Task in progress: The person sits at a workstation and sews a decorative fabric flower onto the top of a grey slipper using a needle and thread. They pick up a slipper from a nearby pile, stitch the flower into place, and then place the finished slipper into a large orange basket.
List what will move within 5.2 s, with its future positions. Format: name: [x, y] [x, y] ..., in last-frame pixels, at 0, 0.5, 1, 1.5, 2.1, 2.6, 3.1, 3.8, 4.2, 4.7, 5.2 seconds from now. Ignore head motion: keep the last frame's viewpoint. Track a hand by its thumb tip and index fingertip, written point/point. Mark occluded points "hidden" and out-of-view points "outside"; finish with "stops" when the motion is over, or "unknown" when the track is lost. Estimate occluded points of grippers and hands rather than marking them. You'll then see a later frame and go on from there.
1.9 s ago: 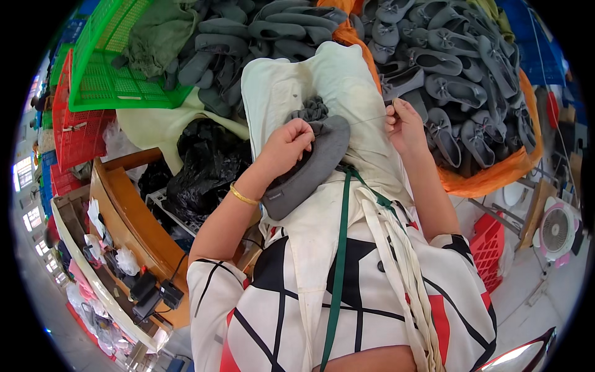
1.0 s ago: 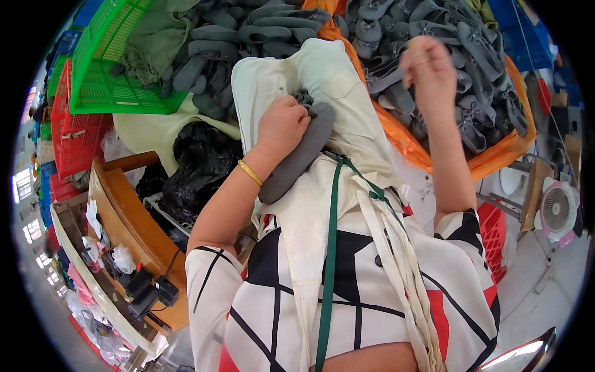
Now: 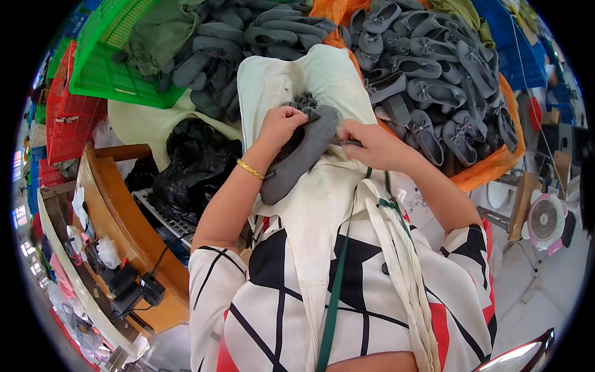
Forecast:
grey slipper with fabric bow: [300, 156] [298, 161] [297, 161] [303, 153] [305, 155] [305, 133] [308, 136] [337, 100] [502, 109] [481, 169] [483, 153]
small metal thread snips: [348, 142] [320, 122] [317, 130] hidden hidden hidden hidden hidden hidden hidden hidden
left hand: [307, 116]/[307, 119] [308, 116]/[307, 121] [306, 115]/[306, 119] [307, 125]/[305, 130] [317, 138]/[312, 142] [303, 153]/[306, 142] [305, 146]/[309, 135] [328, 115]/[329, 103] [318, 118]/[315, 119] [304, 121]/[300, 123] [308, 128]/[306, 129]
right hand: [347, 150]/[347, 140] [322, 128]/[332, 123] [318, 139]/[326, 131] [349, 135]/[349, 129] [437, 106]/[435, 101] [336, 125]/[344, 131] [330, 121]/[339, 129] [363, 109]/[357, 115] [492, 130]/[482, 121] [476, 183]/[476, 179] [477, 166]/[468, 161]

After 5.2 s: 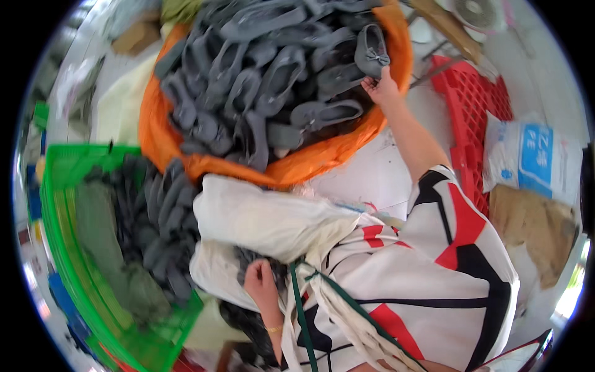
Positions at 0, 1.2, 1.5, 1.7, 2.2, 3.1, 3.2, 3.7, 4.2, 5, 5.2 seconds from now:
grey fabric flower bow: hidden [274, 275] [272, 278] [268, 284] [276, 285] [284, 288] [284, 288] [288, 288] [291, 287] [286, 284] [279, 280]
sewing needle with thread: hidden hidden hidden hidden [260, 266] [278, 286] [278, 286] [281, 286] [283, 286] [272, 296] [258, 291]
left hand: [265, 264]/[265, 264] [282, 284]/[278, 286] [275, 293]/[267, 294] [270, 292]/[261, 288] [274, 294]/[264, 291] [282, 297]/[272, 295] [283, 297]/[272, 295] [288, 295]/[278, 294] [292, 293]/[281, 293] [285, 284]/[279, 282] [279, 284]/[272, 282]
right hand: [383, 67]/[372, 73] [272, 259]/[273, 253] [274, 279]/[271, 272] [268, 284]/[264, 281] [266, 273]/[257, 269] [286, 281]/[282, 283] [286, 281]/[282, 283] [286, 283]/[286, 285] [285, 287]/[286, 282] [282, 299]/[282, 296] [259, 291]/[265, 289]

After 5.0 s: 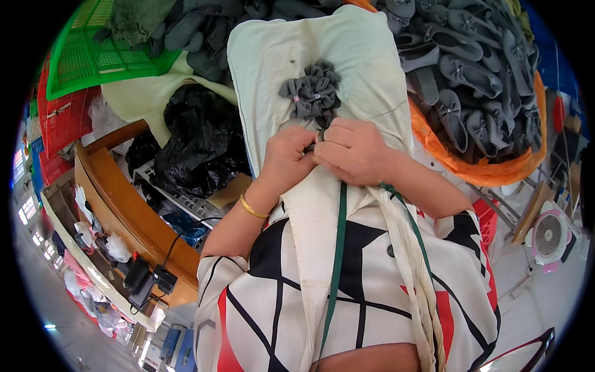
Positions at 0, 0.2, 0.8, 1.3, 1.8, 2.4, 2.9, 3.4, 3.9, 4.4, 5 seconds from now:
grey slipper: outside outside outside outside outside outside [268, 110] [270, 102] stops
grey fabric flower bow: [312, 146] [316, 136] [334, 110] [379, 40] [376, 49] [368, 41] [349, 52] [279, 118] stops
sewing needle with thread: [317, 139] [335, 121] hidden hidden hidden hidden hidden [297, 116] [293, 99] [291, 99] [295, 100]
left hand: [322, 147]/[321, 138] [320, 139]/[319, 129] [333, 113]/[330, 108] [260, 45]/[266, 48] outside [238, 17]/[228, 11] [297, 140]/[284, 124] [279, 101]/[277, 92] [272, 96]/[273, 88] [275, 97]/[276, 92] [278, 98]/[281, 92]
right hand: [319, 154]/[327, 153] [339, 122]/[343, 128] [363, 102]/[361, 86] [388, 47]/[387, 44] [379, 52]/[383, 48] [377, 49]/[379, 44] [360, 61]/[357, 58] [306, 123]/[303, 112] [303, 103]/[302, 101] stops

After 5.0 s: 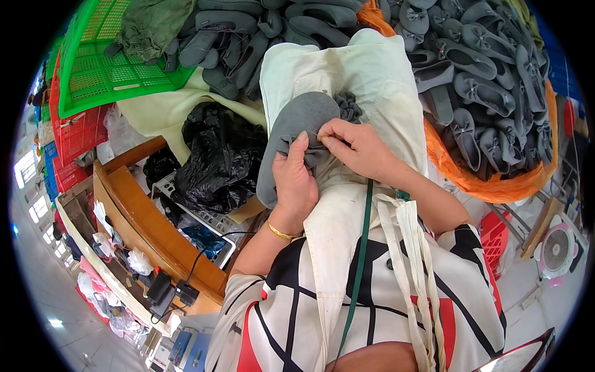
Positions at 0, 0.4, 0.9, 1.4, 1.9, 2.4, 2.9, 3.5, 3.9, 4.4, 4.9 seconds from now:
grey slipper: [295, 139] [294, 140] [293, 150] [340, 107] [358, 131] [359, 129] [357, 126] [355, 125] [352, 122] [334, 121] [323, 121]
grey fabric flower bow: [300, 149] [301, 149] [307, 149] [334, 121] [328, 129] [333, 136] [335, 140] [335, 141] [336, 141] [347, 148] [350, 148]
sewing needle with thread: [316, 137] [317, 134] [344, 130] [375, 126] [420, 107] [384, 125] [342, 146] [340, 146] [341, 147] [352, 152] [355, 152]
left hand: [299, 135]/[302, 128] [303, 135]/[304, 128] [323, 145]/[326, 144] [333, 130]/[330, 125] [343, 133]/[337, 137] [330, 142]/[331, 138] [326, 140]/[331, 140] [326, 141]/[332, 142] [326, 141]/[331, 139] [343, 152]/[341, 146] [347, 153]/[346, 147]
right hand: [327, 142]/[325, 137] [325, 138]/[324, 131] [324, 133]/[327, 126] [386, 110]/[384, 120] [433, 104]/[434, 116] [442, 113]/[439, 108] [356, 156]/[349, 151] [355, 156]/[347, 151] [356, 156]/[347, 151] [356, 157]/[352, 157] [360, 158]/[352, 156]

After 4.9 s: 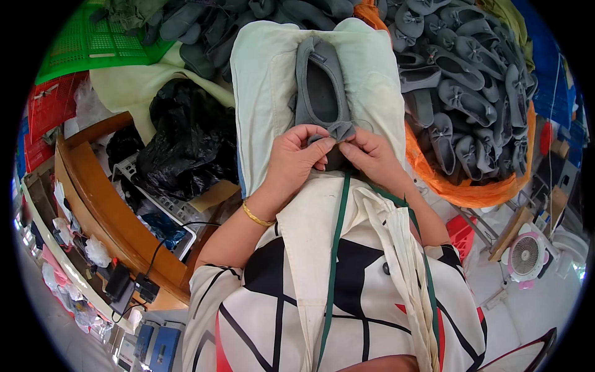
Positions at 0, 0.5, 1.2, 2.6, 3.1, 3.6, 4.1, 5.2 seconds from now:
grey slipper: [322, 98] [322, 98] [319, 97] [314, 115] [319, 114] [321, 112] stops
grey fabric flower bow: [334, 137] [332, 136] [336, 129] [309, 160] [316, 165] [317, 166] stops
sewing needle with thread: [337, 141] [335, 141] hidden hidden [454, 123] [322, 151] [322, 155] hidden
left hand: [330, 142]/[329, 135] [329, 141]/[328, 136] [336, 142]/[333, 141] [311, 161]/[311, 153] [312, 169]/[313, 158] [306, 170]/[313, 166] stops
right hand: [343, 148]/[334, 146] [337, 146]/[333, 141] [345, 112]/[346, 116] [330, 160]/[335, 159] [464, 126]/[453, 130] [338, 160]/[332, 154] [337, 161]/[329, 154] [322, 143]/[327, 136]

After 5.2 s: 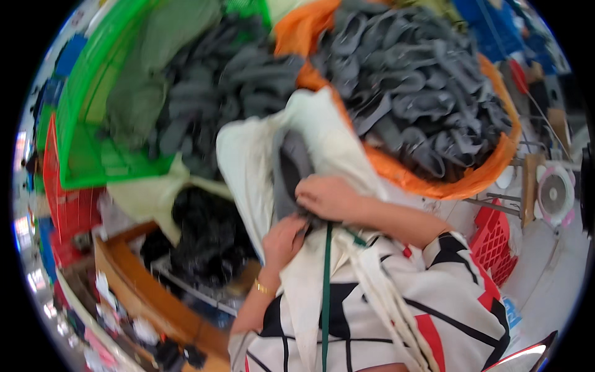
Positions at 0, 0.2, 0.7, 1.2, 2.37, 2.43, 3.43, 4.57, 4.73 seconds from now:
sewing needle with thread: hidden hidden hidden hidden [283, 150] [283, 148] [307, 207] [306, 212] [304, 211]
left hand: [302, 230]/[303, 222] [298, 228]/[298, 222] [295, 225]/[294, 220] [296, 226]/[296, 220] [299, 217]/[297, 211] [299, 217]/[296, 211] [300, 219]/[297, 213] [297, 223]/[296, 216] [296, 223]/[295, 216]
right hand: [301, 202]/[303, 196] [292, 212]/[296, 204] [288, 211]/[291, 202] [291, 213]/[294, 207] [288, 159]/[293, 170] [292, 146]/[296, 158] [320, 209]/[315, 206] [319, 219]/[319, 216] [316, 219]/[316, 214]

